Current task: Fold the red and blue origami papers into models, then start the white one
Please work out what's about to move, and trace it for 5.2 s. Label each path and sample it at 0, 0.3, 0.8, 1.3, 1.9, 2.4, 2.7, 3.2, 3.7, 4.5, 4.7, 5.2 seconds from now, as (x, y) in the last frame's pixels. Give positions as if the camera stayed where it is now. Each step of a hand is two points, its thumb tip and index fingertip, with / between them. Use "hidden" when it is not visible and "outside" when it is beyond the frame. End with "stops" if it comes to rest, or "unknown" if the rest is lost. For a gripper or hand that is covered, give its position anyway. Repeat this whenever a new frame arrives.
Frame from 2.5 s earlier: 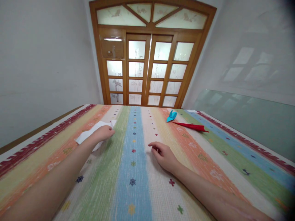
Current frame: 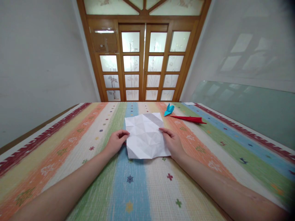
white origami paper: (146, 136) (146, 137) (142, 135) (141, 138) (142, 141) (140, 141) (138, 144) (142, 149) (139, 150) stops
left hand: (129, 136)/(129, 135) (131, 138)/(130, 132) (124, 132)/(125, 129) (122, 130)/(124, 129) (124, 129)/(125, 129) (124, 128)/(123, 128) (125, 133)/(124, 130) (136, 149)/(140, 147) (135, 149)/(138, 142) (137, 151)/(140, 144) (138, 156)/(139, 143) (138, 159)/(139, 141)
right hand: (163, 131)/(159, 129) (163, 132)/(160, 129) (157, 136)/(157, 129) (156, 136)/(157, 128) (153, 139)/(156, 137) (156, 133)/(156, 135) (151, 145)/(152, 131) (152, 146)/(149, 135) (151, 155)/(143, 155) (146, 157)/(143, 157) (146, 158)/(143, 156) (146, 159)/(140, 149)

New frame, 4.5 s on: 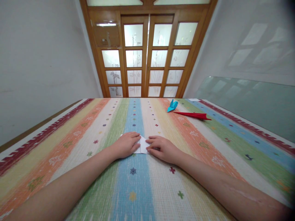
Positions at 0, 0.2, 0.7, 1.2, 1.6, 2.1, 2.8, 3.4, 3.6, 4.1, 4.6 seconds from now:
white origami paper: (143, 145) (143, 145) (141, 145) (141, 145) (142, 145) (138, 144) (137, 144) (137, 144) (137, 143) (140, 144) (142, 144)
left hand: (140, 145)/(143, 139) (141, 150)/(142, 138) (141, 153)/(141, 136) (143, 156)/(141, 136) (142, 153)/(141, 136) (132, 131)/(130, 127) (132, 132)/(129, 128) (130, 132)/(129, 130) (129, 133)/(129, 132) (131, 140)/(134, 134) (136, 145)/(141, 143)
right hand: (149, 151)/(146, 151) (149, 153)/(146, 150) (149, 153)/(143, 143) unknown

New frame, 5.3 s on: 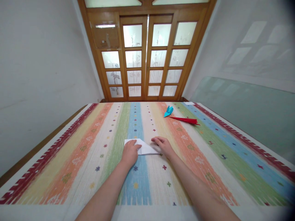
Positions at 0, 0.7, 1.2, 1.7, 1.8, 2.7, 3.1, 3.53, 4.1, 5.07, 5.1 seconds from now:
white origami paper: (143, 148) (143, 147) (143, 148) (142, 146) (142, 147) (141, 144) (141, 144) (141, 145) (142, 145) (136, 144) (136, 144)
left hand: (137, 149)/(141, 146) (138, 148)/(142, 147) (138, 147)/(141, 146) (139, 148)/(142, 149) (140, 149)/(142, 149) (141, 149)/(143, 150) (141, 149)/(143, 150) (140, 149)/(143, 149) (140, 148)/(141, 148) (142, 151)/(142, 151) (143, 151)/(143, 151)
right hand: (155, 138)/(152, 141) (149, 153)/(148, 145) (149, 153)/(150, 148) (149, 153)/(146, 145) (149, 153)/(146, 146) (147, 154)/(144, 146) (147, 153)/(145, 145) (147, 152)/(145, 144) (147, 151)/(145, 144) (150, 152)/(145, 146) (150, 153)/(145, 147)

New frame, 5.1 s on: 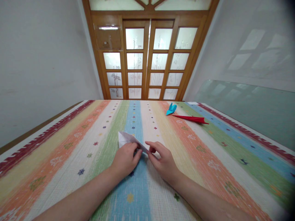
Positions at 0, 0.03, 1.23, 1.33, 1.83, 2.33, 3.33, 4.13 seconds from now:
white origami paper: (133, 141) (133, 140) (138, 158) (138, 156) (137, 159) (132, 160) stops
left hand: (140, 151)/(140, 151) (141, 150)/(141, 150) (134, 158)/(137, 158) (136, 156)/(138, 156) (138, 152)/(138, 152) (133, 141)/(134, 147) (131, 141)/(129, 146) (131, 141)/(129, 148)
right hand: (150, 152)/(145, 143) (150, 153)/(144, 145) (150, 149)/(149, 137) (149, 152)/(146, 142) (147, 153)/(144, 149) (152, 160)/(143, 157) (151, 160)/(147, 160) (145, 161)/(140, 152)

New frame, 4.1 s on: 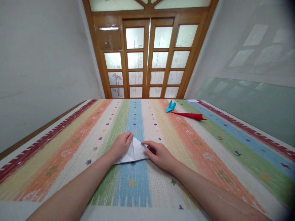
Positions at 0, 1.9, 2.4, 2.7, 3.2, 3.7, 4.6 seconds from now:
white origami paper: (135, 152) hidden (147, 148) (154, 134) (152, 139) (151, 140) (149, 141)

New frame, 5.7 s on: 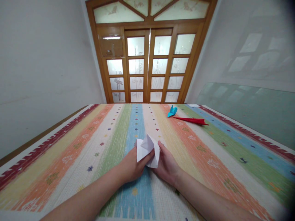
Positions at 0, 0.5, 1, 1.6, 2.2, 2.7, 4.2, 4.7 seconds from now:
white origami paper: (148, 151) (149, 149) (150, 155) (146, 152) (148, 146) (142, 153) stops
left hand: (145, 161)/(156, 156) (152, 169)/(151, 165) (139, 142)/(138, 135) (139, 141)/(139, 142) (137, 138)/(135, 146) (136, 140)/(135, 144) (139, 142)/(138, 143) (140, 143)/(140, 144)
right hand: (157, 141)/(145, 143) (156, 142)/(149, 142) (155, 143)/(152, 147) (148, 152)/(148, 146) (157, 141)/(159, 147) (153, 145)/(153, 150) (149, 153)/(150, 138) (152, 148)/(150, 142)

